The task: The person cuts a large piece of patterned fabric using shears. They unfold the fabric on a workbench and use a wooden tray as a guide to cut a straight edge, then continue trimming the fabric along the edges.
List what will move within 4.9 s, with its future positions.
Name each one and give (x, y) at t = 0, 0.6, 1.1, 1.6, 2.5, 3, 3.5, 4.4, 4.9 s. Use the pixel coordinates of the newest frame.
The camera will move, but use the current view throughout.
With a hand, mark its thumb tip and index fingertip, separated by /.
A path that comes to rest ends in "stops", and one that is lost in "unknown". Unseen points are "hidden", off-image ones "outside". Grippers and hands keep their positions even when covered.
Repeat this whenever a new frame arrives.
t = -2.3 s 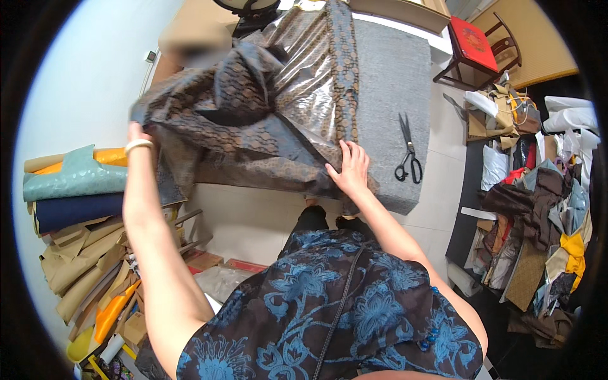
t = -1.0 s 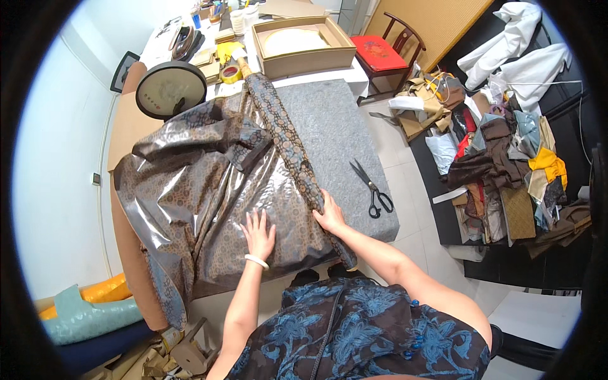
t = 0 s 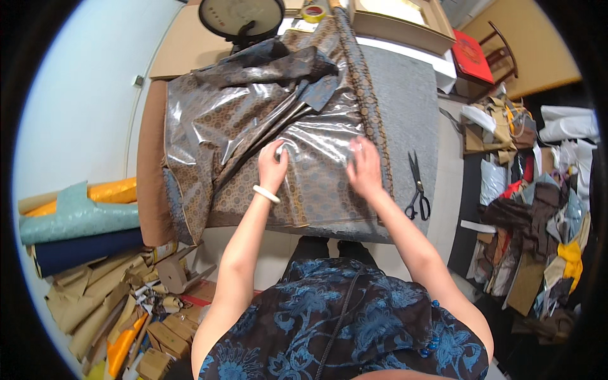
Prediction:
brown patterned fabric on a roll: (280, 138) (263, 129) (263, 129) (291, 151) (300, 174) stops
shallow wooden tray: (185, 46) (198, 44) (159, 29) (86, 117) (319, 204) (334, 222) (332, 222) (337, 227) (332, 225)
left hand: (282, 150)/(279, 141) (180, 69)/(185, 70) (125, 42)/(126, 41) (31, 174)/(31, 166) (199, 219)/(194, 195) (216, 222)/(208, 201) (226, 218)/(217, 199) (191, 222)/(211, 199) (192, 211)/(205, 204)
right hand: (351, 165)/(354, 142) (339, 223)/(344, 208) (343, 223)/(349, 208) (383, 191)/(402, 176) (384, 162)/(386, 137) (382, 181)/(384, 162) (383, 178)/(384, 160) (399, 184)/(400, 162) (408, 169)/(397, 168)

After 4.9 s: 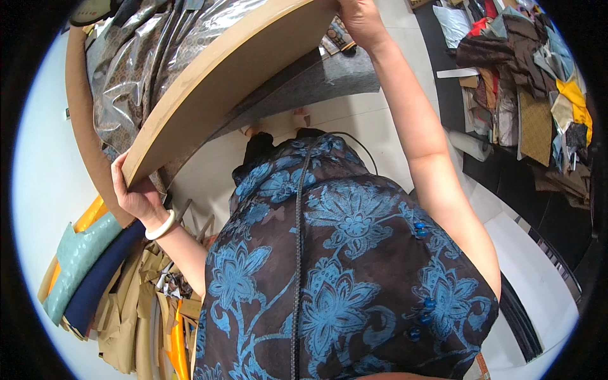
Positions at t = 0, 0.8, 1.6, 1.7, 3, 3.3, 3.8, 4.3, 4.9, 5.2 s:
shallow wooden tray: (228, 81) (280, 109) (238, 100) (238, 101) (255, 92) (252, 96) (242, 96) (246, 96) (261, 67) (258, 67)
left hand: (113, 172)/(122, 155) (151, 229)/(168, 215) (138, 220)/(157, 216) (138, 219)/(157, 215) (133, 210)/(151, 210) (133, 209)/(150, 208) (133, 207)/(151, 205) (129, 198)/(135, 189) (192, 121)/(179, 91) (196, 120)/(182, 100)
right hand: outside (406, 65)/(394, 40) (421, 31)/(404, 22) (421, 31)/(404, 22) (396, 23)/(383, 9) (396, 22)/(384, 8) (398, 22)/(386, 9) (393, 21)/(383, 7) (389, 45)/(384, 37) (327, 93)/(320, 79)

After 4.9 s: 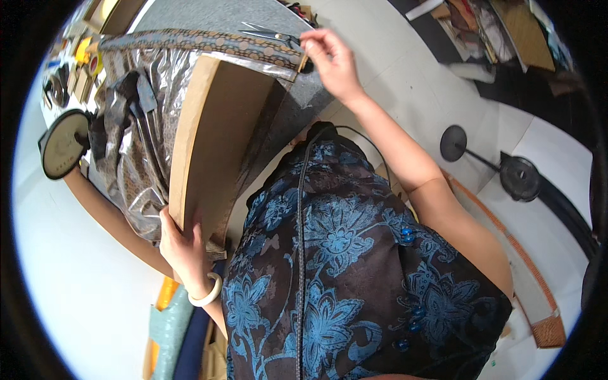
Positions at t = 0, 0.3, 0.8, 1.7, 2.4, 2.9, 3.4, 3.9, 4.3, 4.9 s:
shallow wooden tray: (217, 147) (216, 147) (203, 147) (215, 149) (231, 157) (235, 156) (235, 154) (261, 168) stops
left hand: (195, 217)/(172, 205) (197, 217)/(179, 209) (188, 224)/(172, 220) (203, 222)/(186, 221) (215, 248)/(199, 249) (218, 251)/(201, 251) (219, 250)/(201, 250) (236, 261)/(219, 252) (232, 262)/(223, 250) (223, 258)/(218, 244)
right hand: (305, 51)/(298, 45) (298, 112)/(285, 103) (294, 114)/(279, 101) (296, 114)/(280, 101) (305, 124)/(289, 110) (306, 124)/(289, 109) (304, 123)/(287, 109) (309, 123)/(291, 108) (311, 117)/(307, 94) (311, 119)/(311, 97)

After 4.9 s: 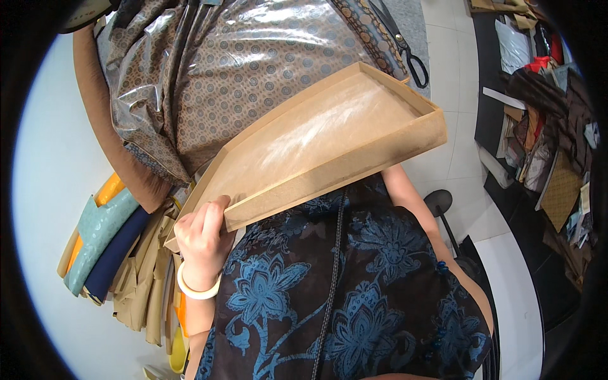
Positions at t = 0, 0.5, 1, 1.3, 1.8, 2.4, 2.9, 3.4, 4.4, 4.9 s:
shallow wooden tray: (309, 147) (303, 146) (296, 131) (285, 109) (281, 100) (282, 107) (292, 125) (298, 153) (309, 149) (320, 148)
left hand: (220, 217)/(226, 204) (223, 213)/(222, 197) (222, 201)/(212, 184) (221, 182)/(205, 174) (214, 167)/(194, 155) (225, 159)/(205, 142) (238, 187)/(226, 169) (244, 204)/(240, 196) (232, 217)/(231, 196) (236, 224)/(229, 205)
right hand: (356, 115)/(369, 97) (354, 115)/(365, 97) (355, 118)/(355, 95) (350, 114)/(351, 100) (350, 114)/(350, 102) (353, 112)/(351, 102) (438, 102)/(443, 88) (463, 35)/(452, 21) (411, 73)/(418, 61) (409, 82)/(413, 62)

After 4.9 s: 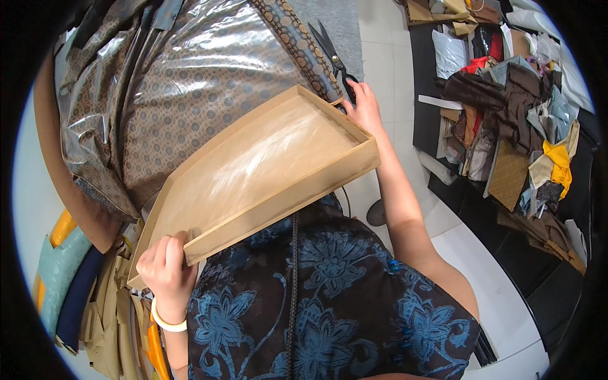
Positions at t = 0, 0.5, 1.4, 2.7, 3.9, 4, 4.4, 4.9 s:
black-handled shears: (337, 64) (335, 63) (336, 60) (323, 101) (307, 92) (307, 93) (304, 91) (305, 85)
left hand: (190, 256)/(181, 238) (185, 257)/(178, 238) (185, 249)/(175, 238) (182, 253)/(173, 238) (180, 246)/(170, 238) (179, 247)/(170, 236) (180, 248)/(170, 239) (184, 246)/(170, 238)
right hand: (346, 101)/(349, 82) (346, 92)/(348, 81) (343, 85)/(350, 76) (351, 138)/(350, 144) (328, 132)/(324, 131) (326, 132)/(322, 130) stops

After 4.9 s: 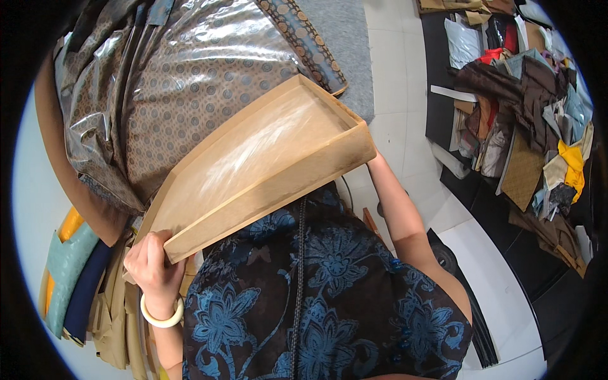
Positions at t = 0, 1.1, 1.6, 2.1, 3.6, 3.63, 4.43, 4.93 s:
brown patterned fabric on a roll: (181, 81) (181, 81) (181, 81) (181, 81) (169, 98) stops
shallow wooden tray: (257, 166) (256, 166) (255, 166) (254, 168) (240, 169) stops
black-handled shears: (310, 74) (307, 72) (307, 72) (304, 70) (329, 3) stops
right hand: (329, 126)/(326, 121) (327, 124)/(324, 119) (328, 125)/(325, 119) (339, 134)/(338, 123) (287, 71)/(292, 71) (286, 71)/(291, 71) (292, 58)/(297, 66) (347, 25)/(350, 19)

